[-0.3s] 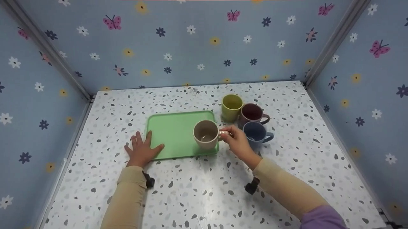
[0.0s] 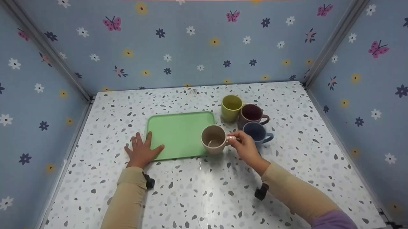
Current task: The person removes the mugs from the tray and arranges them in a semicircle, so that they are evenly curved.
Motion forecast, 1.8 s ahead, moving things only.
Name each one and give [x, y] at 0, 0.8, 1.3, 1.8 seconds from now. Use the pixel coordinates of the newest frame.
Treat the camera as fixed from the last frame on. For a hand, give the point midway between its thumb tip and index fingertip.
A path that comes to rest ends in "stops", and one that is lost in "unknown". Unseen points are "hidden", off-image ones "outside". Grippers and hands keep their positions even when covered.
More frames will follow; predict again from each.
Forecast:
beige mug: [214, 139] [225, 150] [230, 151] [234, 150]
right hand: [223, 135] [234, 147] [239, 149] [243, 149]

